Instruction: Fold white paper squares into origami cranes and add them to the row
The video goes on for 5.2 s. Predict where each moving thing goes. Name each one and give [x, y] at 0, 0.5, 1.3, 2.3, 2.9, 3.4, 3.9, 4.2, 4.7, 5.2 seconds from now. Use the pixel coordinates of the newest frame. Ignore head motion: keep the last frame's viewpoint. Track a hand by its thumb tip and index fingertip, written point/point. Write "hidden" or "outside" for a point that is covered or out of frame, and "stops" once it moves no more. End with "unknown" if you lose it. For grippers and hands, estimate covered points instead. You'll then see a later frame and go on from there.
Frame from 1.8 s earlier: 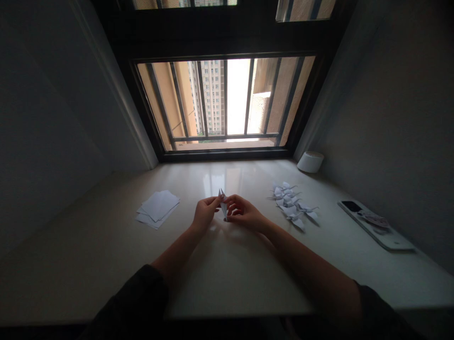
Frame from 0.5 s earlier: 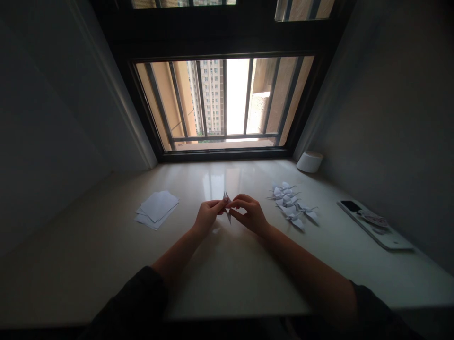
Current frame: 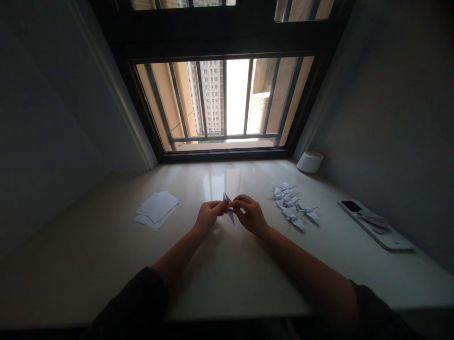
white paper origami crane: [229, 207] [228, 206] [230, 203] [228, 205] [227, 205] [226, 204] [226, 203] [227, 196] [223, 197] [227, 201]
left hand: [228, 200]/[231, 207] [228, 199]/[231, 206] [229, 201]/[232, 203] [227, 201]/[230, 205] [227, 200]/[229, 199] [227, 199]/[229, 199] [223, 196]/[226, 198] [228, 200]/[230, 203] [221, 195]/[225, 200] [225, 198]/[229, 205]
right hand: [232, 207]/[226, 209] [230, 206]/[229, 210] [232, 204]/[232, 202] [229, 205]/[232, 204] [230, 205]/[231, 198] [229, 207]/[227, 209] [228, 207]/[227, 209] [232, 202]/[232, 200] [232, 207]/[223, 200] [228, 210]/[226, 201]

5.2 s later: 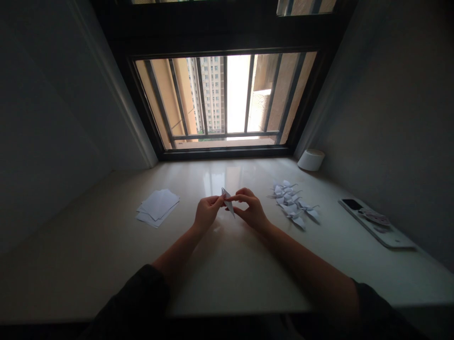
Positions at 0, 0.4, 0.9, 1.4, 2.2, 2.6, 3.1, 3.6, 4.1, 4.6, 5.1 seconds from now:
left hand: [225, 196]/[229, 203] [228, 198]/[231, 206] [227, 198]/[230, 207] [227, 198]/[230, 195] stops
right hand: [228, 208]/[226, 199] [231, 205]/[230, 203] [230, 206]/[228, 203] [230, 202]/[229, 199] [229, 204]/[230, 200] [230, 204]/[231, 198] [232, 200]/[231, 195] [230, 206]/[229, 194] [233, 200]/[231, 196] stops

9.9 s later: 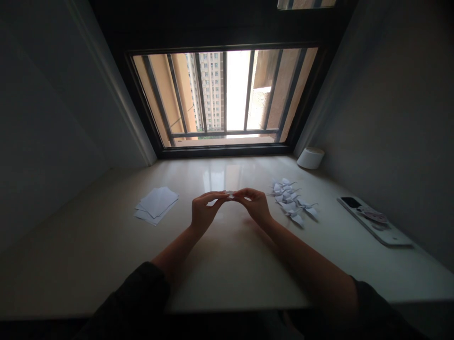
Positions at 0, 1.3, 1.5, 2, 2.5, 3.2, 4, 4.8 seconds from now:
left hand: [228, 200]/[229, 196] [227, 197]/[222, 184] [227, 196]/[223, 186] [234, 207]/[233, 209] [232, 203]/[232, 205] [233, 202]/[232, 200] stops

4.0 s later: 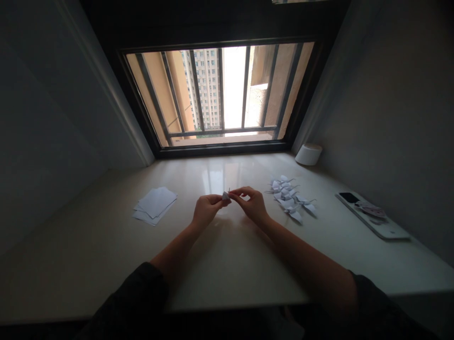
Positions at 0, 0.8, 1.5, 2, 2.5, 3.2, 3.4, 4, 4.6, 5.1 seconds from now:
right hand: [230, 196]/[230, 193] [232, 193]/[231, 195] [231, 195]/[230, 197] [231, 194]/[231, 199] [231, 194]/[231, 198] [236, 191]/[233, 184] [236, 195]/[233, 189] [234, 197]/[234, 197] [236, 192]/[234, 191] [238, 188]/[237, 195]

